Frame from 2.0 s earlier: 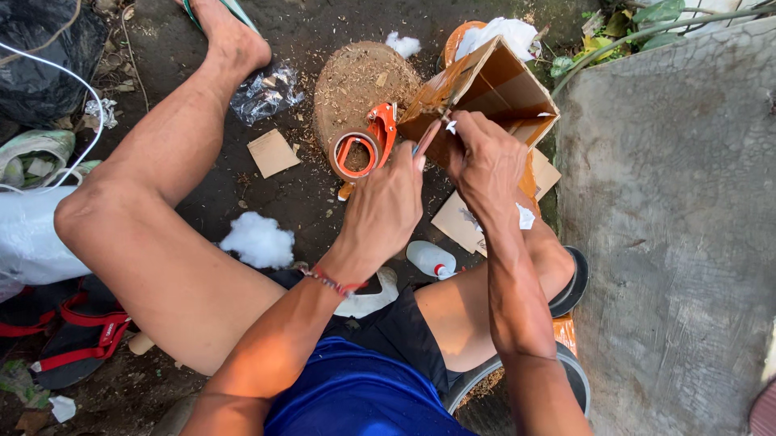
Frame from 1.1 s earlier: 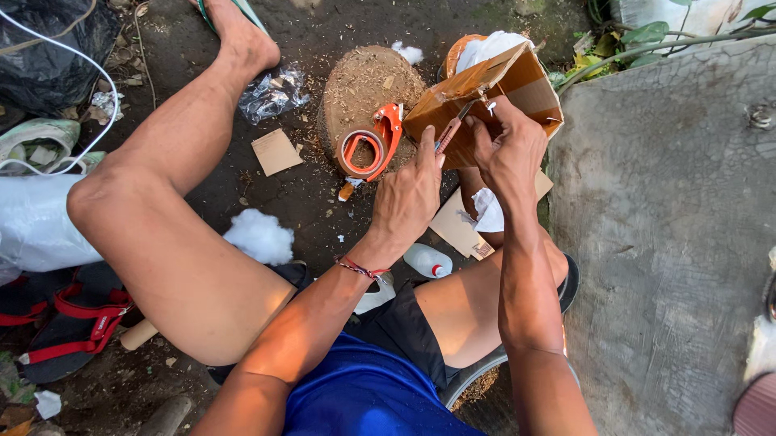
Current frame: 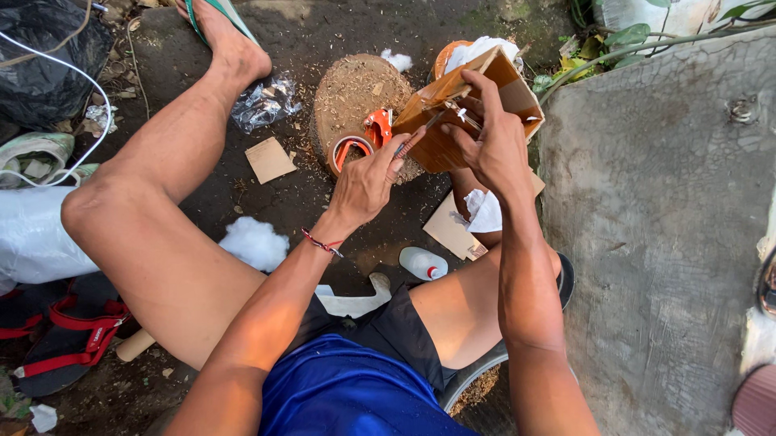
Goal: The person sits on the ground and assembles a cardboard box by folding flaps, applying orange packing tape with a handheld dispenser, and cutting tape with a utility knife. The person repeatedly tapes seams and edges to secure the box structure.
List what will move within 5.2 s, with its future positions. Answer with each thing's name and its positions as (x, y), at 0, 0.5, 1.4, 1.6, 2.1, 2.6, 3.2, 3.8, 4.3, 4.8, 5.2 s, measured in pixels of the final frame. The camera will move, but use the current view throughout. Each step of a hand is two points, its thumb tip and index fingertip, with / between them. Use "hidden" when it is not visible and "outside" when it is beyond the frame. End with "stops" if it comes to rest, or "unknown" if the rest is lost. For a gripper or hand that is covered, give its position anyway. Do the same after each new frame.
taped cardboard box: (464, 107) (464, 109) (457, 106) (461, 107) (464, 113) (464, 115) (464, 121) (466, 121) (471, 121) (468, 116) (469, 115)
red utility knife: (413, 139) (425, 137) (417, 125) (410, 138) (419, 123) (411, 140) (327, 96) (420, 144) (427, 139) (430, 125) (434, 127)
left hand: (398, 159)/(401, 132) (416, 159)/(413, 133) (410, 140)/(403, 141) (406, 158)/(397, 147) (412, 144)/(401, 136) (410, 151)/(401, 135) (328, 119)/(328, 113) (414, 152)/(409, 145) (421, 153)/(411, 143) (426, 137)/(410, 137) (428, 140)/(413, 137)
right hand: (446, 128)/(468, 71) (447, 122)/(474, 93) (442, 121)/(466, 99) (449, 119)/(475, 98) (445, 116)/(470, 93) (446, 122)/(472, 100) (456, 123)/(486, 97) (455, 134)/(490, 105) (459, 132)/(493, 103) (457, 127)/(491, 95) (460, 125)/(498, 97)

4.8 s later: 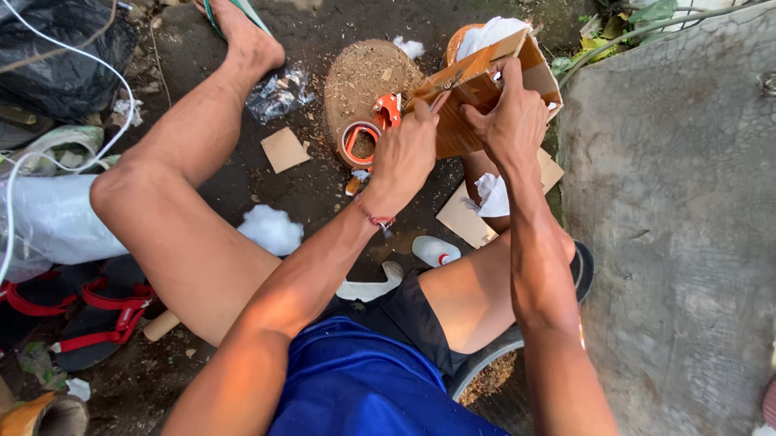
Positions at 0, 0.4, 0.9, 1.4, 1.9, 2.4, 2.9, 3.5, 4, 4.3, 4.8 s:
taped cardboard box: (477, 93) (479, 94) (482, 88) (482, 98) (497, 89) (497, 91) (500, 100) (503, 94) (469, 122) (463, 133) (463, 133)
red utility knife: (438, 104) (442, 107) (452, 89) (445, 82) (455, 52) (453, 58) (291, 10) (280, 132) (280, 159) (281, 174) (281, 174)
left hand: (434, 116)/(419, 117) (437, 120)/(423, 118) (444, 109)/(430, 103) (436, 86)/(442, 114) (483, 33)/(479, 54) (480, 65)/(466, 70) (323, 8)/(329, 29) (294, 125)/(286, 124) (300, 113)/(318, 103) (315, 190)/(397, 182) (343, 272)/(433, 232)
right hand: (466, 107)/(500, 71) (470, 105)/(508, 73) (476, 99)/(515, 69) (481, 103)/(521, 77) (491, 93)/(533, 67) (482, 106)/(521, 76) (499, 108)/(541, 92) (491, 151)/(509, 150) (436, 186)/(460, 168) (443, 226)/(457, 205) (422, 256)/(430, 228)

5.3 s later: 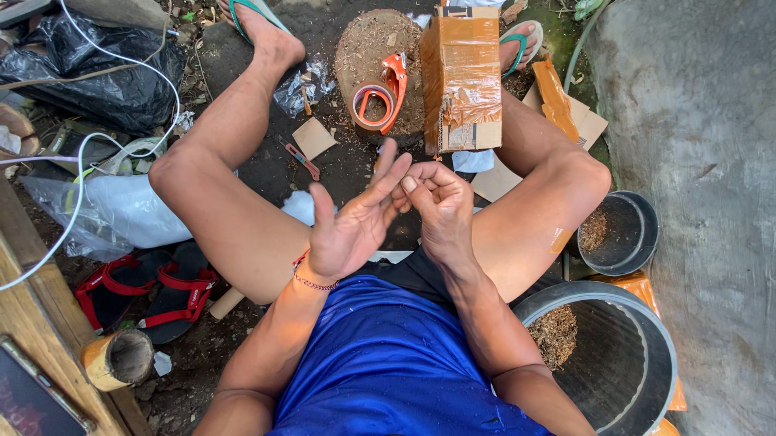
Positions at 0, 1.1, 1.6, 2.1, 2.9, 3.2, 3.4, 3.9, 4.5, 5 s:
left hand: (309, 187)/(409, 167) (398, 204)/(404, 194) (356, 171)/(360, 161) (384, 187)/(379, 190) (410, 186)/(414, 179) (419, 187)/(425, 168) (423, 194)/(427, 173) (416, 181)/(415, 159) (435, 218)/(437, 196) (422, 194)/(424, 185)
right hand: (407, 179)/(404, 178) (405, 200)/(397, 203) (473, 173)/(469, 168) (436, 144)/(472, 125) (460, 148)/(475, 129) (464, 181)/(491, 158) (437, 209)/(448, 185) (458, 202)/(450, 193) (445, 200)/(446, 204) (445, 192)/(435, 182)

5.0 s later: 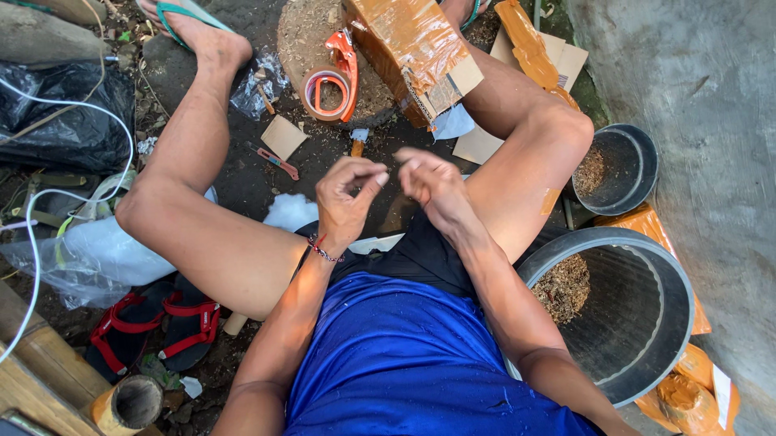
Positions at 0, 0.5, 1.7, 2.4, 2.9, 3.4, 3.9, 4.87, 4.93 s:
taped cardboard box: (412, 57) (415, 34) (476, 11) (432, 37) (386, 34) (387, 44) (387, 44) (399, 46) (397, 43)
orange tape dispenser: (333, 81) (333, 81) (333, 81) (333, 81) (302, 85) (318, 133) (339, 121) (348, 71) (346, 75)
left hand: (385, 174)/(384, 164) (413, 99)/(442, 63) (468, 70)/outside outside (318, 115)/(300, 99) (315, 165)/(303, 144) (329, 149)/(324, 133) (344, 82)/(344, 96) (344, 83)/(344, 95)
right hand: (413, 165)/(401, 156) (449, 91)/(434, 85) (448, 105)/(443, 93) (455, 97)/outside (396, 97)/outside (384, 57)/(388, 24) (408, 14)/(404, 21) (398, 69)/outside (389, 90)/outside

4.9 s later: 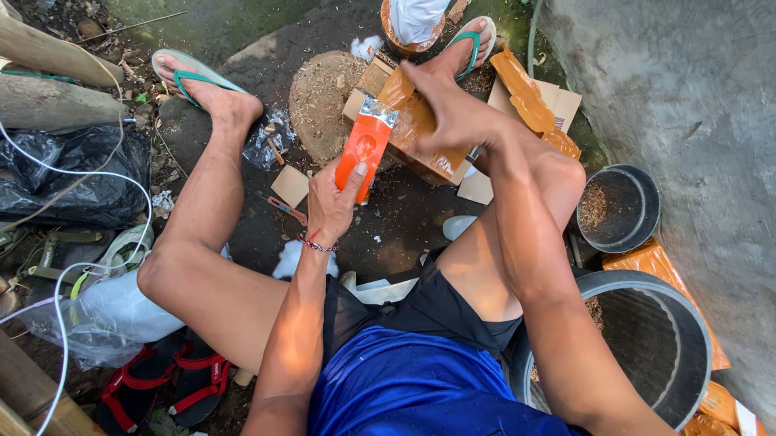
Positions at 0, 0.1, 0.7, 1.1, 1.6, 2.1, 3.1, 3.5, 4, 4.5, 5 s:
orange tape dispenser: (364, 148) (362, 151) (360, 154) (360, 154) (360, 154) (357, 148) (346, 170) (324, 204) (317, 223) (334, 203) (334, 130)
left hand: (363, 163)/(360, 170) (362, 164)/(360, 169) (366, 60)/(350, 97) (395, 47)/(381, 81) (338, 66)/(326, 80) (353, 167)/(349, 162) (358, 177)/(337, 195) (328, 211)/(310, 226) (315, 252)/(311, 227) (328, 229)/(320, 217) (333, 134)/(324, 165)
right hand: (410, 143)/(407, 59) (402, 160)/(409, 63) (391, 152)/(406, 69) (391, 148)/(410, 69) (386, 150)/(406, 71) (378, 142)/(401, 67) (353, 133)/(386, 72) (359, 143)/(387, 56) (378, 122)/(386, 93) (363, 148)/(361, 149) (361, 39)/(364, 47)

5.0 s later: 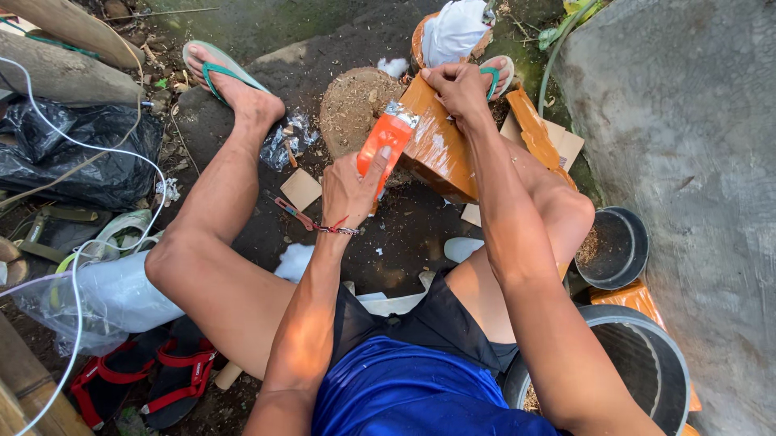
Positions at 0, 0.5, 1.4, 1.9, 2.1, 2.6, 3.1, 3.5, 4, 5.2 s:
taped cardboard box: (439, 138) (449, 145) (439, 144) (450, 152) (449, 154) (453, 165) (450, 109) (411, 111) (405, 118) (408, 130)
orange tape dispenser: (384, 145) (388, 148) (360, 183) (343, 231) (328, 222) (312, 206) (313, 202) (327, 212) (350, 216) (406, 236)
left hand: (387, 150)/(368, 177) (391, 155)/(376, 180) (362, 187)/(350, 206) (349, 231)/(329, 248) (330, 225)/(324, 249) (313, 208)/(314, 232) (314, 205)/(318, 229) (329, 217)/(330, 236) (351, 222)/(349, 241) (405, 257)/(390, 249)
right hand: (416, 66)/(416, 74) (427, 150)/(431, 78) (392, 171)/(425, 85) (390, 158)/(422, 93) (392, 174)/(391, 119) (413, 224)/(394, 135) (437, 170)/(468, 112) (435, 158)/(460, 117) (465, 141)/(451, 148) (441, 194)/(425, 196)

